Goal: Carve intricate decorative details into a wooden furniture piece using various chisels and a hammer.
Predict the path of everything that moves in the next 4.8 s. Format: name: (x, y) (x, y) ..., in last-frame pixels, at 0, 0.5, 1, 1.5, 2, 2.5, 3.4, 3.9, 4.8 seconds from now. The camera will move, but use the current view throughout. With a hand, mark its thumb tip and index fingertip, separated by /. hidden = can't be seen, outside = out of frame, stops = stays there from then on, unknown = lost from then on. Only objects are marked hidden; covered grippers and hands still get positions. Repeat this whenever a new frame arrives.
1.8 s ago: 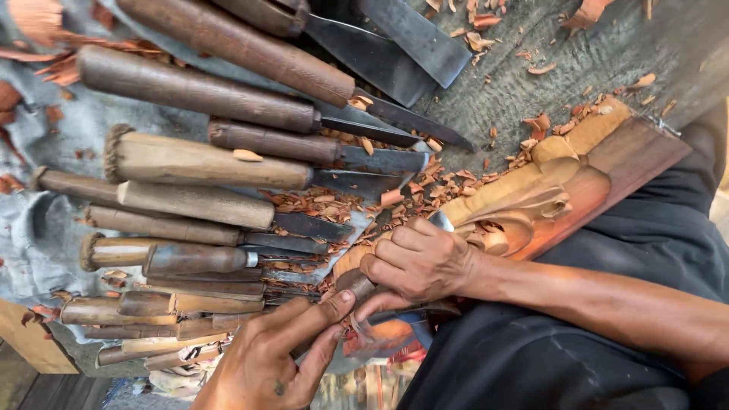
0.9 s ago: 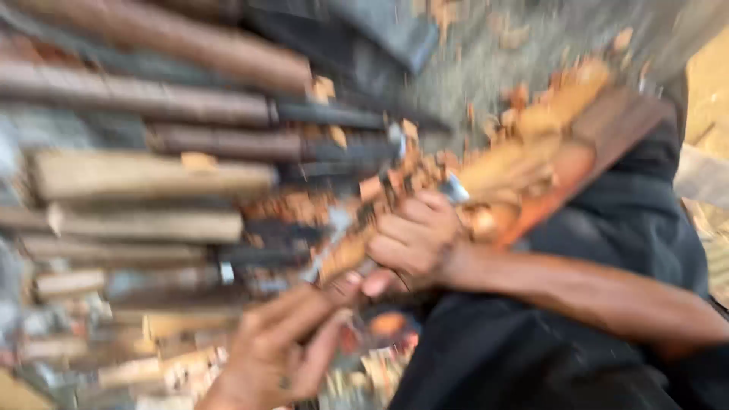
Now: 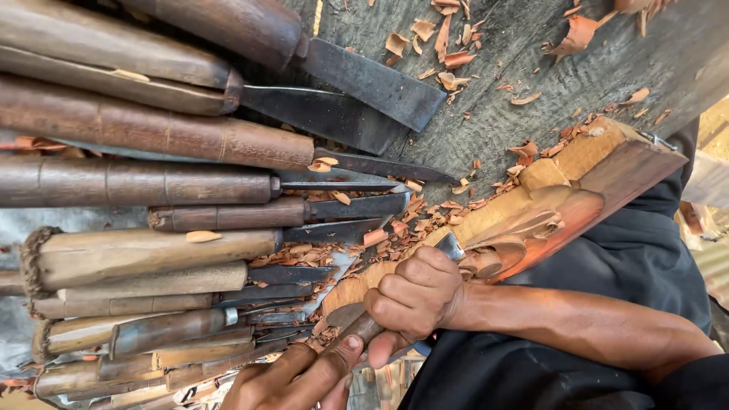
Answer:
wide gouge chisel with dark wooden handle: (378, 313) (385, 294) (387, 293) (397, 299) (396, 317) (413, 351) (375, 259) (399, 244) (389, 256)
left hand: (338, 369)/(353, 341) (343, 353)/(360, 308) (340, 356)/(359, 314) (359, 356)/(371, 326) outside/(352, 359) (349, 389)/(350, 366) (344, 321)/(360, 274) (369, 303)/(397, 261) (354, 310)/(362, 270)
right hand: (362, 367)/(376, 294) (368, 326)/(405, 286) (382, 326)/(390, 275) (397, 309)/(406, 281) (384, 319)/(420, 286) (398, 354)/(424, 317) (363, 301)/(390, 241) (379, 319)/(428, 244) (384, 278)/(392, 228)

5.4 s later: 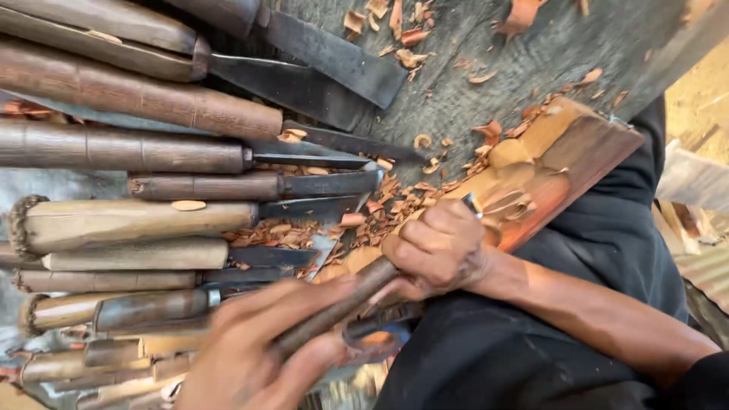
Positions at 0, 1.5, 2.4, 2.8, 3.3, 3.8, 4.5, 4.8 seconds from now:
wide gouge chisel with dark wooden handle: (376, 274) (398, 363) (400, 283) (402, 277) (408, 272) (419, 248) (451, 316) (426, 276)
left hand: (336, 348)/(342, 290) (293, 406)/(326, 346) (375, 333)/(384, 295) (369, 333)/(384, 293) (376, 318)/(391, 286) (375, 300)/(389, 255) (395, 370)/(390, 321) (386, 320)/(399, 276)
right hand: (371, 289)/(390, 244) (396, 347)/(428, 305) (392, 313)/(403, 261) (387, 315)/(402, 255) (386, 322)/(417, 244) (389, 286)/(434, 234) (400, 317)/(460, 278) (407, 307)/(447, 259)

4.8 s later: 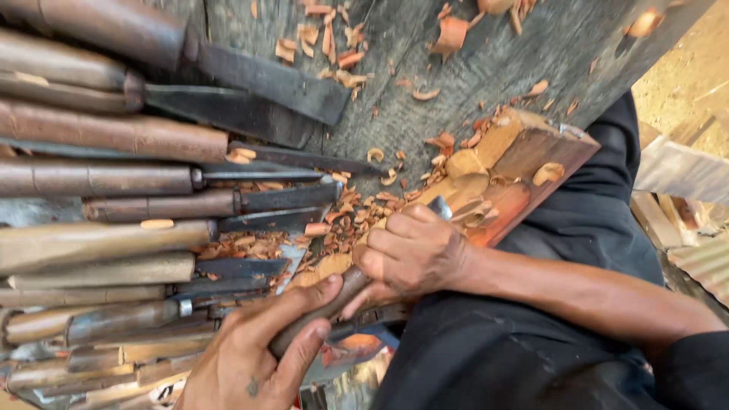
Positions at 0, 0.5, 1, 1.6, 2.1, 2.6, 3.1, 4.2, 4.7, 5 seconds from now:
wide gouge chisel with dark wooden handle: (358, 277) (358, 275) (364, 274) (360, 265) (377, 244) (367, 248) (374, 243) (371, 284) (316, 345) (271, 396)
left hand: (322, 325)/(331, 281) (327, 321)/(335, 279) (330, 315)/(334, 280) (318, 299)/(323, 260) (345, 276)/(353, 244) (330, 291)/(335, 270) (343, 276)/(353, 242) (334, 317)/(347, 286) unknown
right hand: (346, 309)/(373, 257) (346, 319)/(367, 253) (344, 317)/(392, 259) (336, 289)/(390, 251) (359, 248)/(403, 245) (338, 259)/(387, 242) (344, 251)/(394, 238) (353, 281)/(385, 281) (356, 373)/(337, 337) (402, 379)/(389, 343)

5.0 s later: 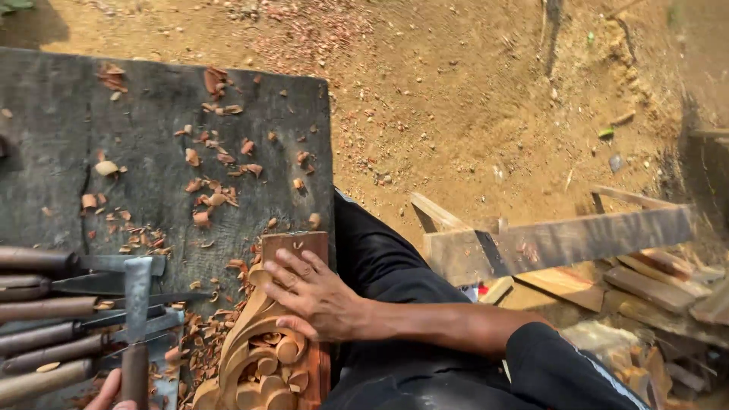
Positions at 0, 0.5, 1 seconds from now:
wide gouge chisel with dark wooden handle: (105, 301) outside (131, 277)
right hand: (278, 331)/(267, 297) (122, 361)/(125, 342) (128, 352)/(43, 337)

